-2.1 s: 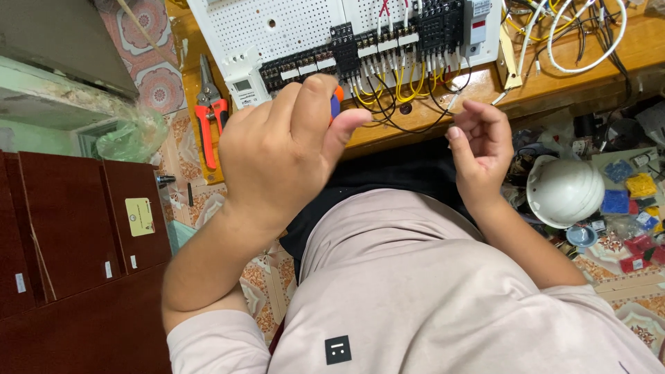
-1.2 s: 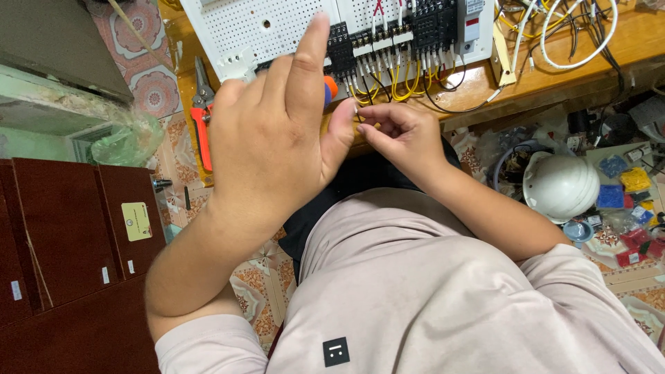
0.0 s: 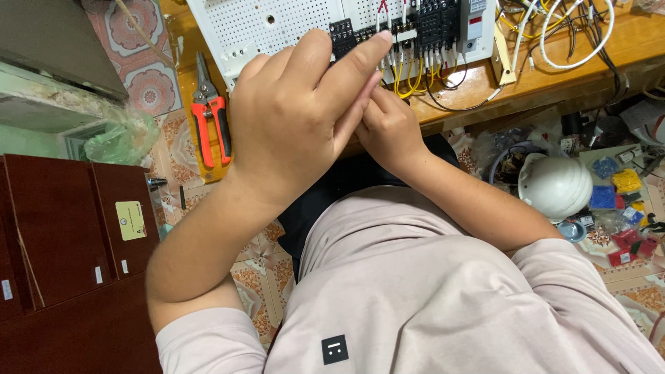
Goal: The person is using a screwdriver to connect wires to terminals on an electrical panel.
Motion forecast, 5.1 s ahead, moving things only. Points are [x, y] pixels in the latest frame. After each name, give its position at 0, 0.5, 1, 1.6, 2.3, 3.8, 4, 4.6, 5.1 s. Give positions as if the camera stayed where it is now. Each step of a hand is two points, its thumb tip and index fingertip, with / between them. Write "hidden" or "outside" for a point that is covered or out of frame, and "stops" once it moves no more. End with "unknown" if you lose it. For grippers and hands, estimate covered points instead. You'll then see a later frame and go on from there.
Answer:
orange and blue screwdriver: hidden hidden [311, 115] [320, 137] [327, 111] [281, 155] [283, 144] [333, 117] [351, 124]
black jumper wire with white ends: hidden hidden [373, 132] [345, 127] [354, 125] [365, 134] [369, 132] [374, 132] [378, 134]
left hand: [376, 74]/[378, 30] [384, 78]/[375, 24] [310, 124]/[306, 106] [348, 118]/[336, 114] [344, 97]/[348, 106] [273, 154]/[259, 127] [281, 163]/[256, 145] [339, 135]/[323, 125] [365, 154]/[360, 137]
right hand: [359, 102]/[367, 111] [362, 104]/[367, 113] [359, 113]/[356, 105] [355, 115]/[378, 130] [357, 103]/[364, 74] [347, 120]/[344, 95] stops

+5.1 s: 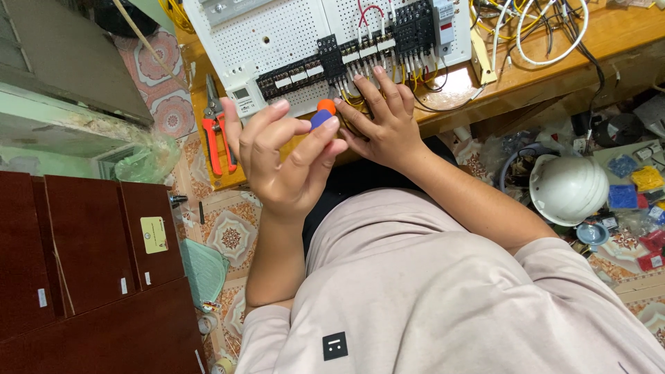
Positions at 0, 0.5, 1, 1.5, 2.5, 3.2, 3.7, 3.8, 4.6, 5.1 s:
orange and blue screwdriver: [323, 116] [312, 116] [316, 111] [317, 112] [315, 110] [322, 113] [306, 319] [328, 348] [327, 351] [281, 223]
left hand: [337, 143]/[332, 128] [315, 140]/[315, 130] [313, 136]/[313, 126] [314, 132]/[315, 121] [311, 137]/[309, 116] [326, 134]/[322, 125] [281, 326]/[332, 294] [314, 356]/[349, 325] [320, 366]/[360, 330] [291, 235]/[296, 210]

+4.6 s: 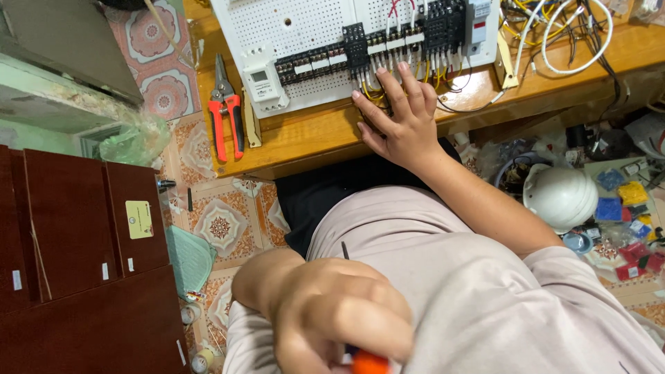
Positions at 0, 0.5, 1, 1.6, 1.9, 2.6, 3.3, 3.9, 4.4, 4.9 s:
orange and blue screwdriver: [368, 360] [302, 220] [297, 58] [306, 3] outside [319, 30] [262, 102] [310, 133] [324, 130] [330, 105]
left hand: outside/[402, 339] [314, 233]/[317, 207] [277, 60]/[292, 49] [327, 5]/outside outside [356, 45]/[357, 15] [234, 102]/[213, 97] [291, 118]/[291, 116] [313, 123]/[316, 123] [334, 110]/[337, 111]
right hand: [358, 121]/[353, 95] [361, 124]/[356, 99] [346, 67]/[336, 56] [346, 35]/[344, 31] [343, 30]/[346, 33] [384, 13]/[374, 8] [600, 50]/[603, 43] outside outside outside

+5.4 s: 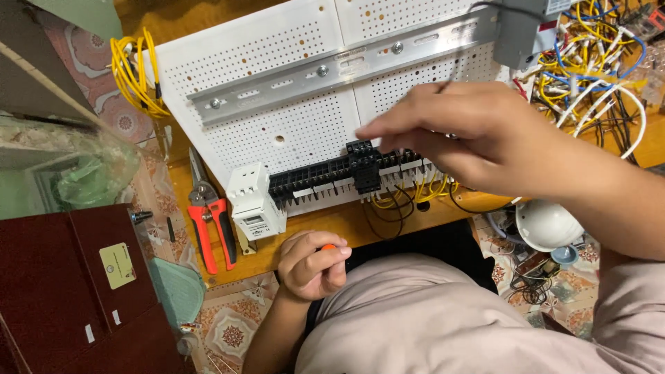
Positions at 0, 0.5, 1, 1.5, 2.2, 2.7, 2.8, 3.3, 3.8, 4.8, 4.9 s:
orange and blue screwdriver: [329, 249] [323, 256] [319, 265] [314, 275] [331, 265] [336, 257] [336, 260] [326, 265] [324, 266] [310, 294] [311, 287]
black jumper wire with white ends: [480, 12] [336, 77] [293, 278] [358, 271] [422, 148] [362, 50] [333, 49] [303, 58] [301, 63] [305, 57] [305, 55]
left hand: [340, 261]/[344, 253] [316, 256]/[334, 246] [327, 282]/[347, 280] [330, 266]/[346, 264] [328, 253]/[331, 204] [339, 251]/[350, 219] [342, 254]/[352, 223] [332, 262]/[341, 232] [323, 266]/[332, 232] [320, 335]/[267, 369] [322, 326]/[272, 360]
right hand: [409, 140]/[370, 136] [386, 208]/[364, 219] [400, 276]/[393, 279] [411, 274]/[391, 270] [397, 196]/[403, 182] [366, 148]/[380, 153] [361, 150]/[360, 150] [351, 141]/[365, 142] [350, 147]/[359, 148] [352, 152]/[353, 152] [351, 152]/[353, 153]

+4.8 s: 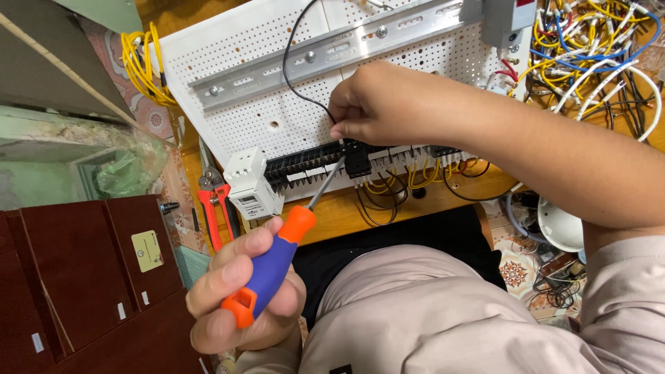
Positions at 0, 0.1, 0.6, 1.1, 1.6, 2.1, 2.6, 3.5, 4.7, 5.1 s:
orange and blue screwdriver: [274, 260] [276, 254] [293, 256] [293, 258] [304, 262] [304, 257] [311, 261] stops
left hand: [286, 299]/[224, 318] [288, 291]/[229, 311] [300, 287]/[263, 312] [296, 292]/[258, 300] [316, 299]/[285, 307] [303, 296]/[293, 318] [317, 298]/[316, 323] [319, 301]/[317, 322] [298, 292]/[316, 328] [315, 297]/[313, 322]

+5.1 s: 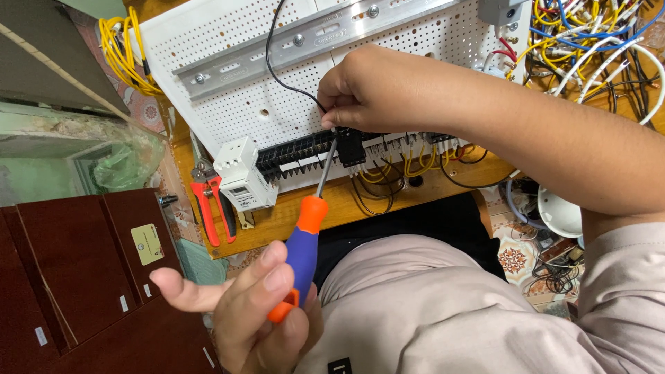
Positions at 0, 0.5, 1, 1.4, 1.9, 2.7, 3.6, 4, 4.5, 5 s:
orange and blue screwdriver: [302, 252] [310, 251] [307, 245] [312, 249] [323, 253] [311, 256] [313, 255] [309, 252] [309, 250] [308, 247]
left hand: [309, 293]/[304, 321] [296, 320]/[308, 324] [304, 294]/[295, 308] [313, 285]/[314, 316] [325, 290]/[338, 320] [346, 291]/[325, 301] [339, 290]/[333, 298] [332, 300]/[323, 298] [313, 284]/[318, 301] [304, 291]/[309, 302]

